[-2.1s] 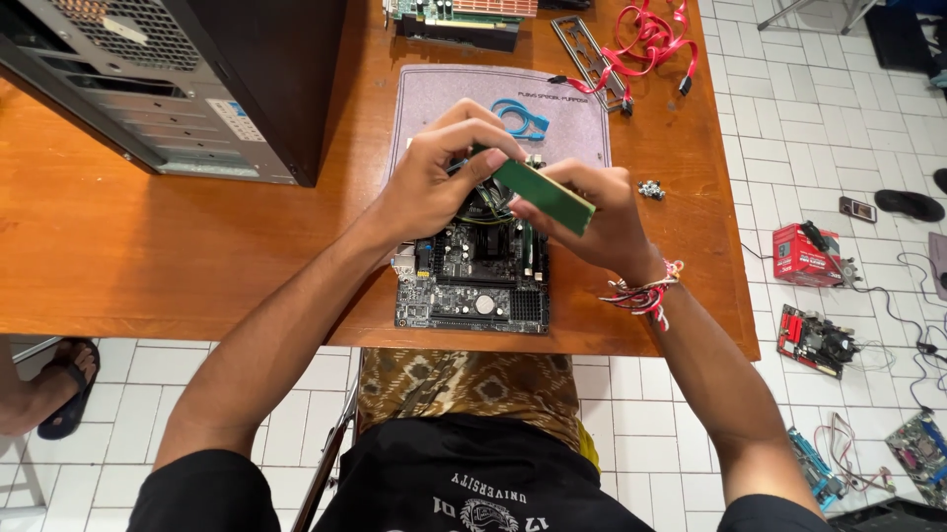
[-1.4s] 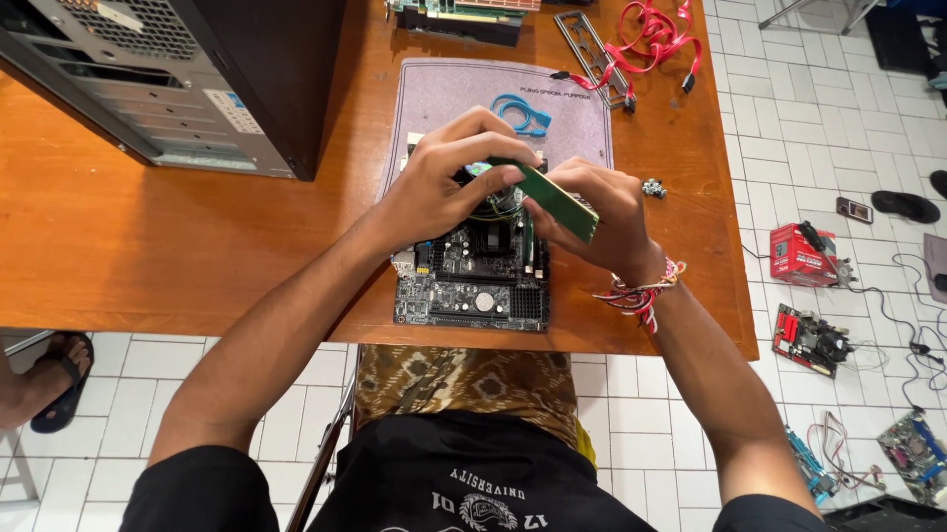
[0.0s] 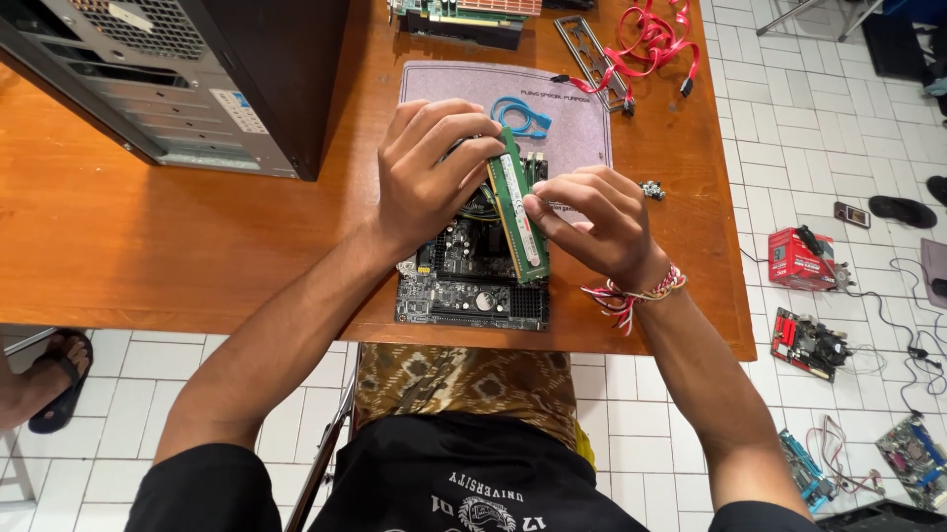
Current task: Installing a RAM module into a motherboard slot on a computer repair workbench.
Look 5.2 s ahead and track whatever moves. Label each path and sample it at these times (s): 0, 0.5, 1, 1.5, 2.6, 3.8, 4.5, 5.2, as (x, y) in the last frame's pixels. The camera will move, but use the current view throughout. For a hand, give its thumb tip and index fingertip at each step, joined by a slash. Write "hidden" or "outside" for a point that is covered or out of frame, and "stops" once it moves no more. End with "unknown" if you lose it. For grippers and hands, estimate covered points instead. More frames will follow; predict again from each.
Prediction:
green RAM module: (516, 205) (544, 210) (565, 149) (561, 143) (558, 202) (556, 211) (558, 213) (563, 218)
left hand: (496, 137)/(495, 148) (517, 172)/(509, 174) (529, 213)/(532, 182) (533, 224)/(542, 124) (510, 161)/(509, 102) (541, 152)/(516, 146) (562, 146)/(553, 125) (546, 287)/(589, 154)
right hand: (527, 199)/(540, 195) (539, 208)/(544, 196) (557, 185)/(585, 150) (561, 186)/(569, 147) (569, 241)/(561, 192) (567, 246)/(560, 205) (569, 250)/(560, 206) (573, 253)/(571, 208)

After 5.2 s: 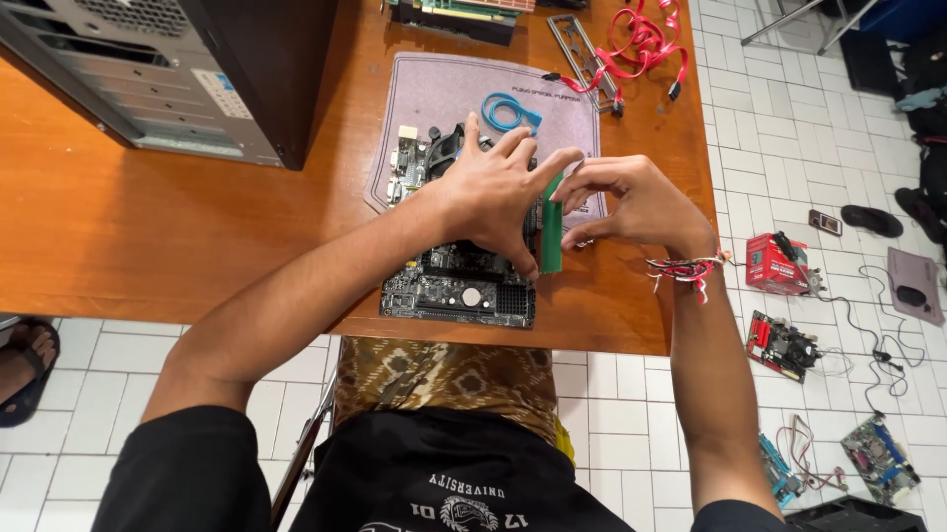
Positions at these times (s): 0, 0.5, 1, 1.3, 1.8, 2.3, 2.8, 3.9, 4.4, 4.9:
green RAM module: (552, 216) (549, 208) (544, 201) (570, 178) (558, 183) (544, 206) (539, 210) stops
left hand: (533, 285)/(579, 152) (547, 288)/(576, 152) (477, 219)/(503, 125) (477, 200)/(496, 119) (474, 187)/(490, 114) (476, 185)/(489, 113) (478, 185)/(490, 121) stops
right hand: (561, 251)/(560, 206) (559, 246)/(556, 202) (555, 237)/(548, 191) (571, 187)/(577, 161) (562, 176)/(578, 155) (541, 198)/(560, 179) (537, 203)/(558, 181) (533, 201)/(553, 182) (533, 202)/(542, 151) (535, 199)/(539, 150)

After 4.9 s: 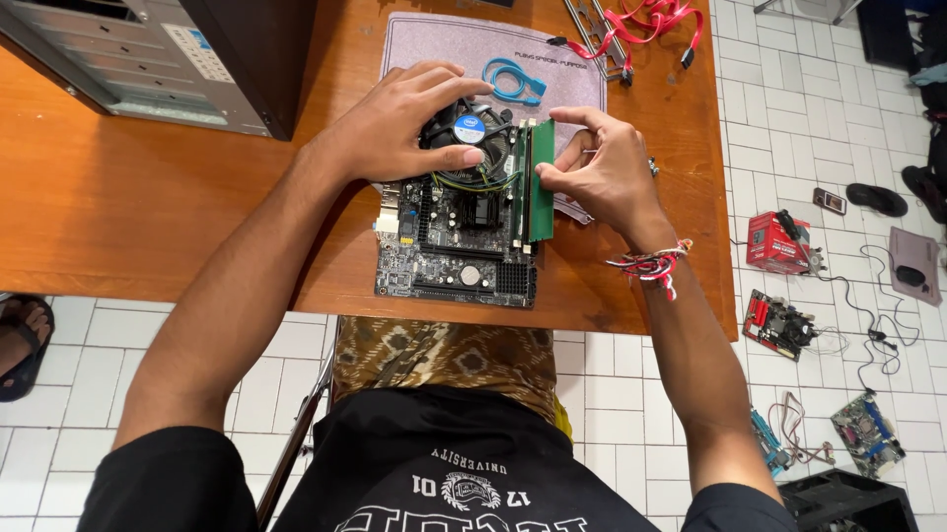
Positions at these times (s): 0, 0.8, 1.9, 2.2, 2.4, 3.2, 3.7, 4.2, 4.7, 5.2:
right hand: (540, 173)/(546, 121) (535, 172)/(538, 117) (534, 172)/(528, 142) (535, 167)/(527, 155) (535, 167)/(529, 162) (534, 165)/(530, 173) (514, 188)/(531, 136) (531, 240)/(527, 130) (527, 244)/(523, 159) (535, 245)/(535, 145)

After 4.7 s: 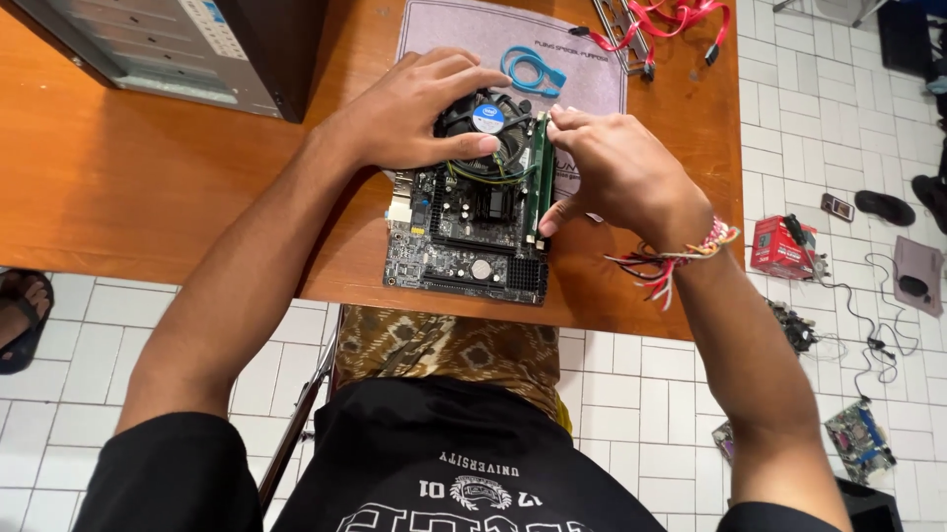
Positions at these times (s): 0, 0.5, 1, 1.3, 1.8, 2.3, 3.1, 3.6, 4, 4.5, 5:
left hand: (495, 146)/(510, 83) (498, 152)/(509, 85) (500, 155)/(509, 82) (495, 181)/(507, 79) (491, 192)/(506, 74) (495, 163)/(506, 76) (496, 166)/(504, 77) stops
right hand: (540, 240)/(541, 152) (547, 241)/(552, 138) (544, 233)/(563, 154) (541, 240)/(554, 138) (541, 238)/(547, 120) (539, 242)/(549, 132) (525, 243)/(544, 133) (526, 239)/(547, 128) (523, 237)/(535, 124) (518, 240)/(538, 116) (520, 244)/(536, 124)

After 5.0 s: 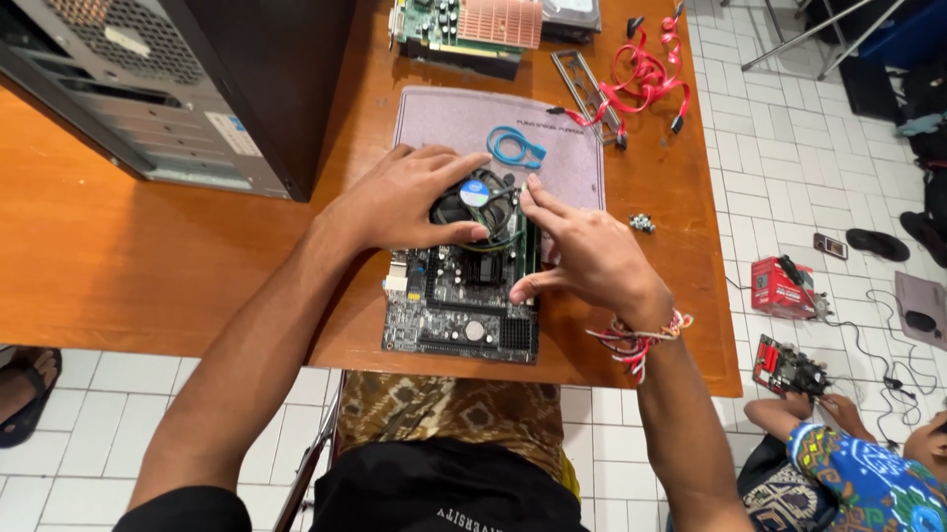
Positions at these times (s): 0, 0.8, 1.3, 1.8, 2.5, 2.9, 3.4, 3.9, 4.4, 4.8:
left hand: (486, 236)/(492, 158) (483, 249)/(490, 153) (485, 247)/(490, 162) (484, 253)/(492, 165) (487, 253)/(487, 138) (461, 264)/(456, 124) (460, 252)/(426, 127) (452, 225)/(399, 172) (447, 230)/(397, 176) (448, 234)/(398, 181)
right hand: (507, 309)/(517, 199) (509, 305)/(519, 199) (511, 306)/(517, 200) (510, 300)/(515, 200) (524, 242)/(553, 195) (514, 242)/(541, 232) (506, 248)/(537, 237) (520, 261)/(535, 245) (525, 265)/(537, 246) (532, 268)/(543, 244)

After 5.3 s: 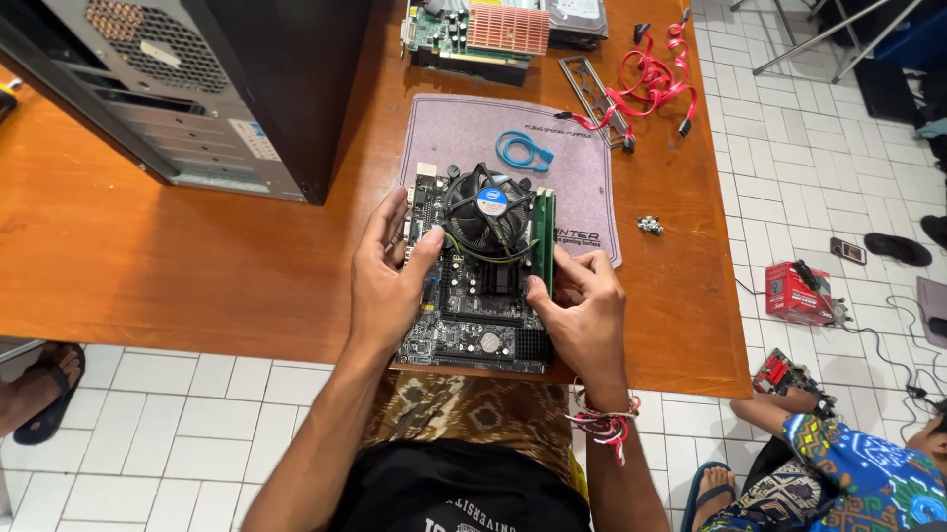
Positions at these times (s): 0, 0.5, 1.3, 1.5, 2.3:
green RAM module: (546, 245) (517, 254) (165, 256) (97, 239) (115, 182)
black motherboard with CPU fan: (478, 267) (450, 286) (142, 342) (83, 324) (91, 256)
left hand: (444, 233)/(402, 187) (345, 240)/(360, 231) (10, 406)/(34, 367) outside outside
right hand: (530, 281)/(552, 243) (511, 285)/(528, 244) (269, 212)/(280, 165) (240, 157)/(291, 69) (512, 179)/(518, 132)

